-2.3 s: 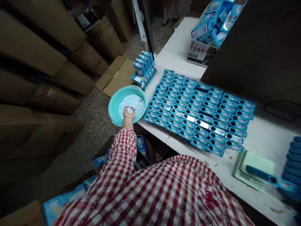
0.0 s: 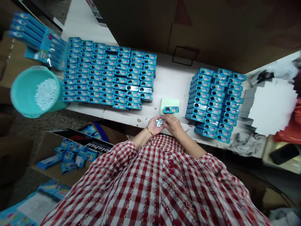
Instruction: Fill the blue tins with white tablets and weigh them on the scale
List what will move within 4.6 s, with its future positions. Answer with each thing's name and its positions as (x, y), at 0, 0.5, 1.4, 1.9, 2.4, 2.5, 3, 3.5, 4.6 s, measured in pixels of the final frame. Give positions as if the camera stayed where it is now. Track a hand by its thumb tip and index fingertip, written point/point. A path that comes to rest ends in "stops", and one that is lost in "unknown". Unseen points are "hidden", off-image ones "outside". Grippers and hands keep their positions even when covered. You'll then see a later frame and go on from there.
handful of white tablets: (159, 122) (154, 122) (151, 128) (153, 122) (146, 129) (146, 129) (151, 130) (150, 127) (153, 126)
left hand: (161, 116)/(163, 115) (154, 118)/(157, 116) (153, 122)/(155, 120) (153, 119)/(156, 118) (146, 125)/(149, 123) (146, 125)/(150, 123) (153, 126)/(156, 125) (151, 124)/(156, 121) (155, 122)/(160, 120)
right hand: (164, 120)/(160, 119) (168, 113)/(164, 111) (157, 126)/(154, 126) (172, 111)/(169, 109) (169, 132)/(166, 130) (169, 130)/(166, 128) (165, 130)/(162, 129) (177, 118)/(174, 115) (171, 109)/(170, 109)

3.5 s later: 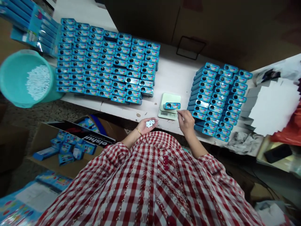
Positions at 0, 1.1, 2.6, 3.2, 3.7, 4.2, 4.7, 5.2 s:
blue tin with round hole: (172, 105) (172, 105) (172, 105) (172, 105) (172, 105) (170, 106) (147, 96) (147, 96)
handful of white tablets: (150, 123) (153, 122) (156, 123) (156, 117) (148, 122) (141, 123) (137, 123) (146, 121)
left hand: (151, 120)/(156, 117) (155, 118)/(160, 116) (159, 119)/(164, 117) (157, 113)/(161, 110) (149, 118)/(153, 115) (142, 119)/(146, 114) (137, 119)/(140, 115) (147, 117)/(151, 113)
right hand: (179, 115)/(176, 112) (173, 105)/(172, 105) (161, 124)/(159, 121) (172, 108)/(170, 106) (179, 114)/(185, 104) (174, 109)/(174, 103) (151, 100)/(151, 93) (196, 119)/(195, 118)

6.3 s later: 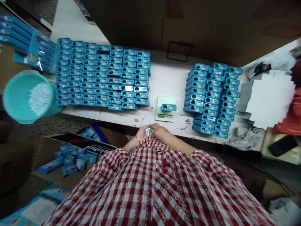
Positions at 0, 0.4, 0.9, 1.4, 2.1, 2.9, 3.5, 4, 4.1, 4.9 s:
handful of white tablets: (148, 131) (149, 129) (150, 123) (149, 130) (150, 128) (148, 131) (152, 124) (151, 123) (151, 124) (149, 131)
left hand: (150, 125)/(154, 124) (151, 124)/(156, 122) (151, 118)/(156, 115) (150, 123)/(157, 120) (153, 122)/(155, 120) (151, 124)/(156, 121) (154, 118)/(157, 117) (151, 118)/(157, 116) (151, 119)/(156, 116) (153, 125)/(154, 125)
right hand: (152, 133)/(150, 132) (154, 132)/(152, 131) (165, 108)/(163, 106) (153, 131)/(148, 127) (154, 128)/(151, 126) (152, 132)/(148, 130) (161, 119)/(157, 118) (169, 108)/(164, 106) (163, 115)/(159, 112) (152, 133)/(149, 131)

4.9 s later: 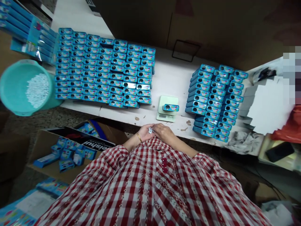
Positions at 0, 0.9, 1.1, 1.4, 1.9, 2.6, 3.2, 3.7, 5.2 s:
blue tin with round hole: (171, 107) (150, 109) (144, 106) stops
blue tin with round hole: (198, 111) (198, 111) (198, 111) (198, 110) (170, 108) (171, 108) (164, 112) (169, 112) (169, 108)
handful of white tablets: (150, 131) (137, 128) (138, 121) (145, 122) (153, 124) (151, 130) (153, 117) (159, 114) (153, 129)
left hand: (155, 125)/(155, 125) (140, 123)/(142, 120) (140, 117)/(142, 113) (147, 118)/(149, 115) (155, 120)/(159, 119) (154, 124)/(156, 125) (153, 112)/(157, 111) (159, 108)/(162, 108) (155, 124)/(157, 124)
right hand: (153, 132)/(150, 130) (154, 113)/(152, 106) (153, 111)/(152, 104) (194, 115)/(194, 112) (170, 112)/(166, 111) (158, 131)/(155, 129) (170, 114)/(167, 107) (172, 116)/(165, 111) (156, 132)/(153, 128)

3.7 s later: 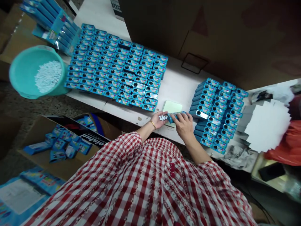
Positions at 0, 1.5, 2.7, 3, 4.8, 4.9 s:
handful of white tablets: (163, 117) (155, 131) (157, 125) (155, 127) hidden (149, 131)
left hand: (163, 112)/(167, 112) (158, 126)/(160, 126) (159, 122)/(164, 120) (157, 123)/(162, 121) unknown
right hand: (176, 121)/(170, 115) (158, 134)/(155, 130) (173, 112)/(170, 109) (162, 126)/(158, 123) (154, 134)/(151, 131) (154, 135)/(151, 133)

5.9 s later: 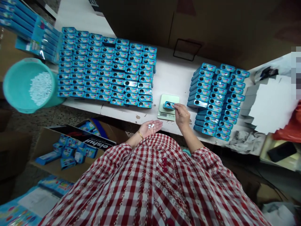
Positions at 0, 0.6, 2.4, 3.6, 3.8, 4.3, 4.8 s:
handful of white tablets: (151, 126) (146, 127) (157, 171) (162, 176) (162, 177) (163, 179) (158, 173)
left hand: (153, 122)/(159, 121) (148, 123)/(148, 121) (152, 167)/(155, 168) (158, 176)/(156, 175) (162, 175)/(160, 173) (162, 174)/(161, 174) (157, 171)/(156, 170)
right hand: (175, 110)/(170, 107) (162, 132)/(160, 131) (166, 139)/(163, 140) (166, 138)/(164, 136) stops

